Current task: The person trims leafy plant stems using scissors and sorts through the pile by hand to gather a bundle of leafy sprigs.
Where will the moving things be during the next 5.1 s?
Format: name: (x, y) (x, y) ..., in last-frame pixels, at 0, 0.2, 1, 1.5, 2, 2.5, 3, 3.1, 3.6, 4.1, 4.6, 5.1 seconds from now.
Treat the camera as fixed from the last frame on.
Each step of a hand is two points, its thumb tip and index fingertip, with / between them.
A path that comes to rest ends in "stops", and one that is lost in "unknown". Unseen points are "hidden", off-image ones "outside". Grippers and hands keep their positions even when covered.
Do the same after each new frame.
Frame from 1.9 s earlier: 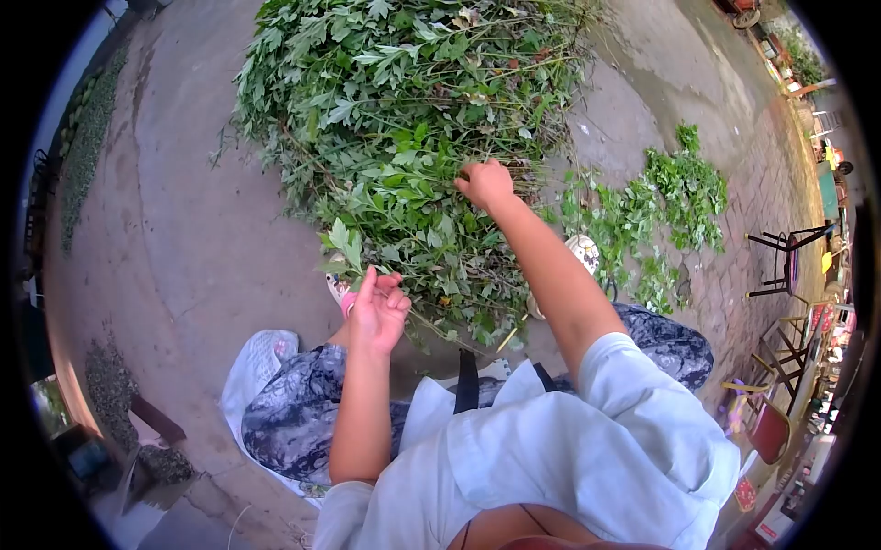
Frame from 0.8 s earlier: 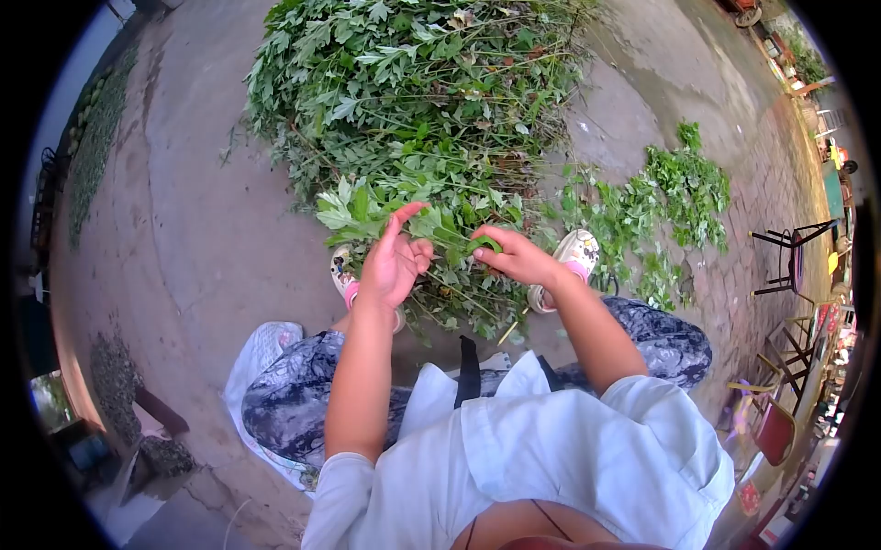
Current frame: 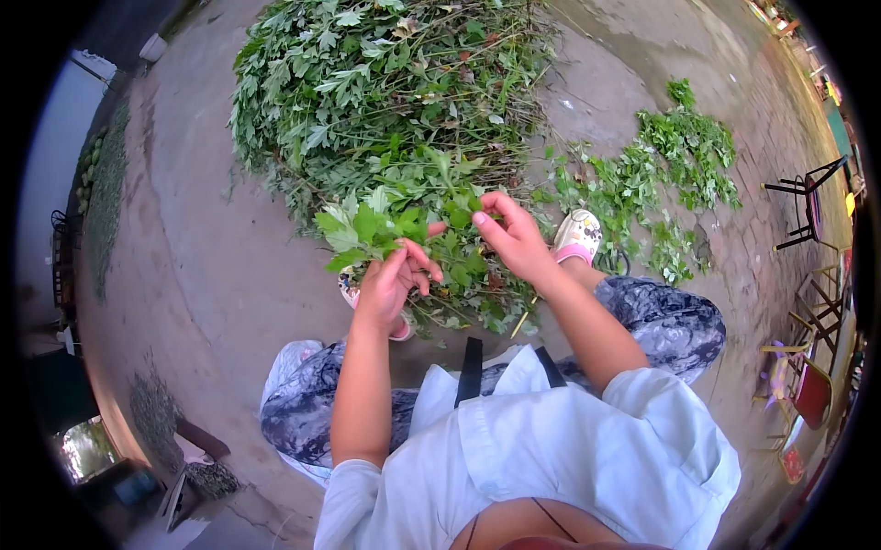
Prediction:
bundle of leafy sprigs: (361, 234) (362, 232) (333, 244) (370, 225) (375, 222) (379, 223) (382, 217) (371, 217) (395, 214) (398, 225) (381, 225) (376, 225)
left hand: (402, 244)/(421, 258) (403, 244)/(425, 266) (374, 238)/(405, 237) (401, 233)/(436, 240) (392, 233)/(413, 250) (395, 233)/(413, 247) (391, 226)/(412, 237) (377, 225)/(396, 234) (406, 223)/(420, 235) (437, 238)/(452, 247) (400, 233)/(416, 248) (399, 242)/(412, 265)
right hand: (479, 216)/(481, 206) (446, 248)/(445, 228) (454, 253)/(450, 242) (455, 259)/(448, 266) (446, 283)/(445, 286) (478, 313)/(467, 285) (465, 282)/(475, 281) (473, 291)/(483, 287) (467, 281)/(456, 265) (452, 274)/(462, 268) (467, 267)/(459, 259) (438, 275)/(439, 273)

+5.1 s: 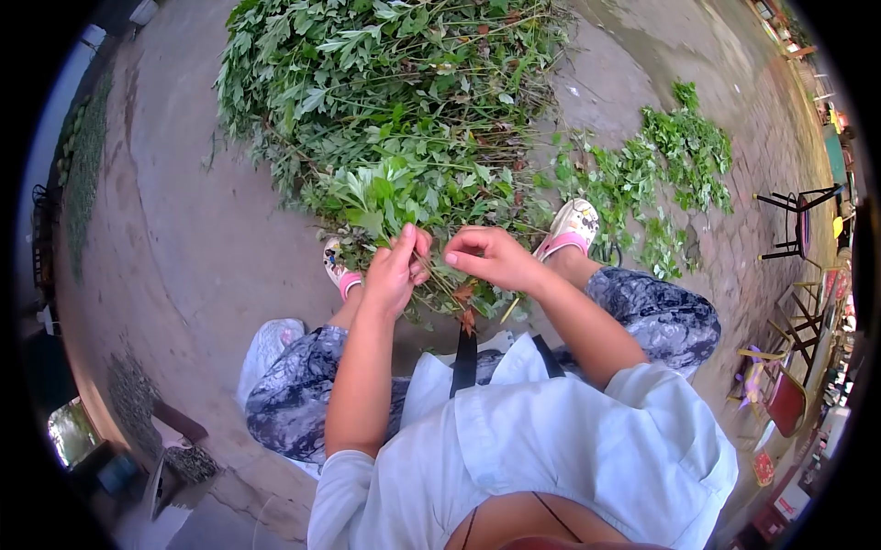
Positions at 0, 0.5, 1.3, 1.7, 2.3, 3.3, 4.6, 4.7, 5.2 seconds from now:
bundle of leafy sprigs: (383, 203) (367, 212) (311, 226) (320, 222) (321, 238) (329, 250) (317, 229) (319, 230) (370, 223)
long grass stalk: hidden hidden (385, 171) (398, 132) (345, 120) (452, 120) hidden hidden hidden
left hand: (408, 224)/(420, 251) (386, 233)/(396, 255) (349, 235)/(354, 225) (345, 227)/(365, 220) (342, 245)/(359, 238) (351, 258)/(368, 254) (343, 231)/(369, 216) (347, 232)/(372, 227) (400, 237)/(424, 252)
right hand: (449, 263)/(449, 260) (425, 255)/(421, 248) (454, 185)/(447, 185) (436, 154)/(445, 149) (426, 171)/(413, 175) (462, 167)/(449, 169) (421, 205)/(403, 195) (425, 234)/(404, 211) (528, 264)/(527, 251)

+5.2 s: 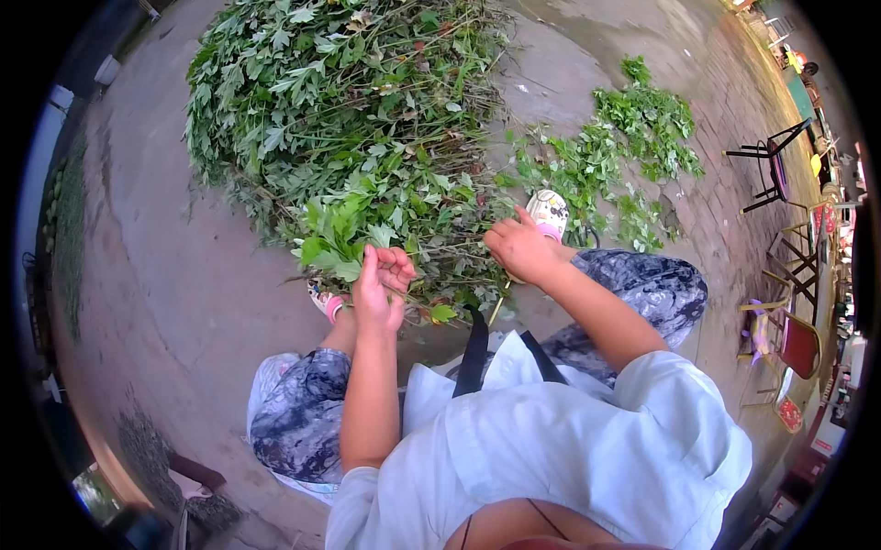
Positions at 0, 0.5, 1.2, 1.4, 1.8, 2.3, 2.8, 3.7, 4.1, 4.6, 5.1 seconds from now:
bundle of leafy sprigs: (335, 239) (334, 235) (293, 241) (287, 245) (299, 250) (289, 261) (316, 257) (324, 257) (326, 255) (346, 245) (374, 245)
handful of leafy stems: hidden hidden (357, 150) (357, 150) (354, 150) (339, 181) (344, 213) stops
left hand: (364, 248)/(388, 258) (359, 240)/(380, 248) (319, 246)/(332, 235) (315, 246)/(327, 237) (320, 253)/(331, 241) (311, 262)/(323, 247) (335, 262)/(349, 256) (342, 264)/(356, 259) (342, 267)/(355, 260) (369, 262)/(382, 257) (397, 264)/(405, 264)
right hand: (493, 255)/(491, 243) (452, 276)/(446, 275) (417, 155)/(413, 142) (423, 156)/(407, 133) (437, 161)/(430, 144) (437, 245)/(418, 197) (422, 272)/(418, 261) (423, 236)/(421, 228) (412, 228)/(416, 231) (429, 248)/(435, 243) (455, 239)/(461, 227)

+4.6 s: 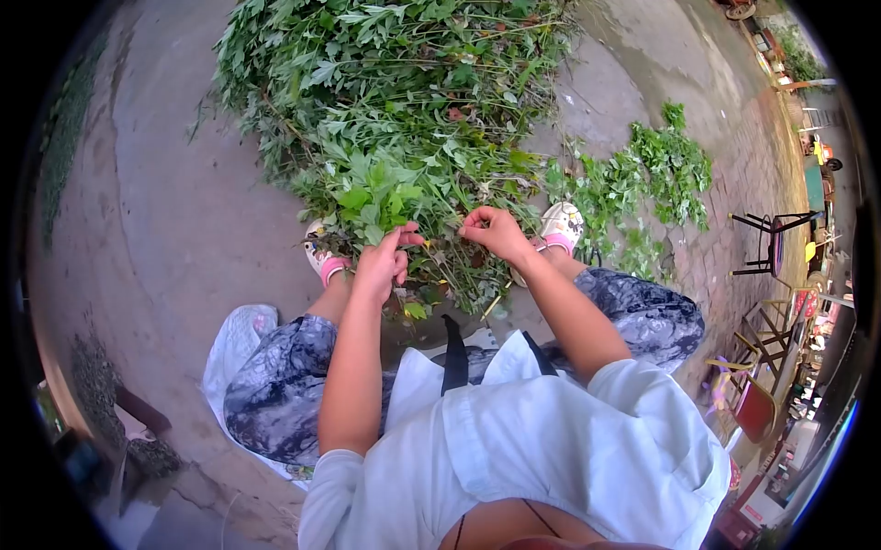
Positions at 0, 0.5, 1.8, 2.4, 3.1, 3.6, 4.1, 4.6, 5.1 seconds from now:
bundle of leafy sprigs: (377, 206) (400, 214) (363, 212) (388, 220) (397, 206) (412, 183) (383, 200) (398, 211) (364, 206)
bunch of long grass blades: hidden hidden (478, 132) (443, 178) (492, 149) hidden hidden hidden hidden
left hand: (399, 232)/(412, 229) (421, 240)/(427, 242) (382, 237)/(400, 237) (404, 250)/(415, 248) (424, 227)/(442, 225) (427, 205)/(443, 206) (403, 230)/(418, 236) (423, 239)/(436, 243) (388, 227)/(405, 231)
right hand: (462, 232)/(468, 229) (485, 229)/(492, 218) (489, 202)/(482, 192) (490, 215)/(482, 203) (515, 253)/(510, 259) (434, 259)/(440, 257) (457, 242)/(466, 244) (465, 226)/(466, 228) (546, 200)/(542, 194)

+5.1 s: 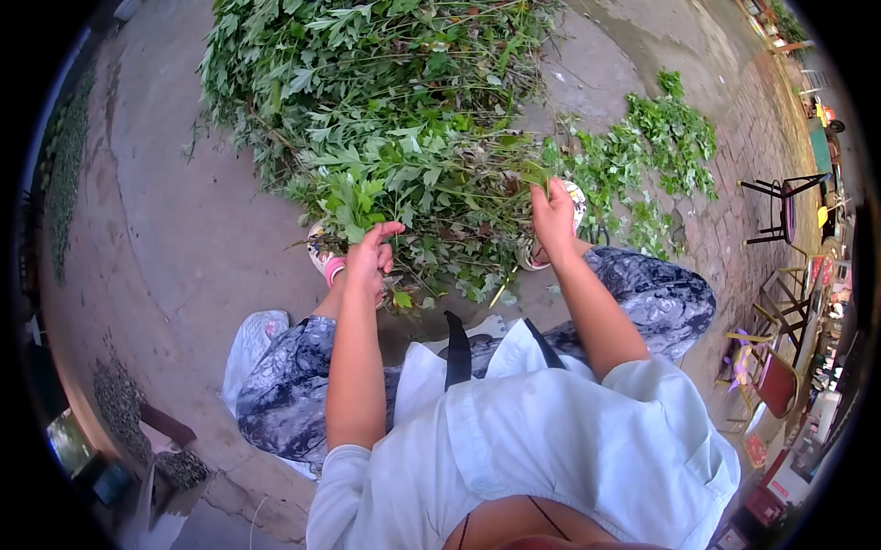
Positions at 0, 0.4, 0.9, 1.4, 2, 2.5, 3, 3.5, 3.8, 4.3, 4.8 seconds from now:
bundle of leafy sprigs: (354, 206) (364, 203) (423, 217) (335, 190) (375, 229) (306, 250) (243, 348) (201, 318) (173, 224) (284, 166) (344, 180)
bunch of long grass blades: hidden (558, 234) (578, 214) (597, 194) (516, 149) (472, 70) (354, 472) stops
left hand: (379, 225)/(397, 227) (382, 230)/(391, 231) (445, 235)/(458, 234) (369, 216)/(401, 221) (425, 259)/(451, 268) (344, 269)/(379, 251) (273, 330)/(290, 318) (247, 308)/(260, 286) (227, 225)/(259, 215) (325, 181)/(362, 186) (374, 186)/(388, 187)
right hand: (535, 181)/(531, 175) (622, 167)/(615, 189) (479, 233)/(490, 228) (612, 221)/(600, 216) (520, 223)/(503, 222) (456, 155)/(453, 164) outside (409, 235)/(405, 234) (388, 254)/(388, 251) (541, 125)/(532, 120) (433, 136)/(426, 136)

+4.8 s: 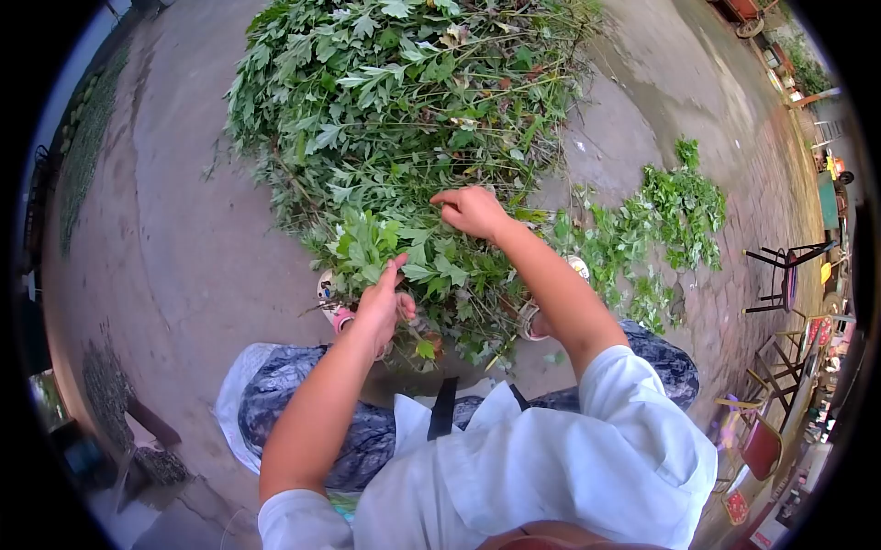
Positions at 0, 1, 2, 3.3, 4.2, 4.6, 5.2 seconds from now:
bundle of leafy sprigs: (362, 250) (321, 238) (335, 259) (279, 284) (266, 278) (267, 266) (322, 265)
broad-leaved green sprig: hidden hidden hidden hidden (382, 172) (282, 184) (351, 226)
left hand: (389, 263)/(403, 261) (350, 247)/(367, 237) (361, 275)/(380, 261) (310, 296)/(335, 278) (294, 281)/(323, 277) (320, 271)/(332, 258) (378, 300)/(390, 282)
right hand: (451, 216)/(444, 214) (436, 133)/(434, 125) (505, 103)/(501, 72) (397, 65)/(395, 62) (417, 181)/(424, 162) (410, 277)/(404, 263) (438, 346)/(431, 329)

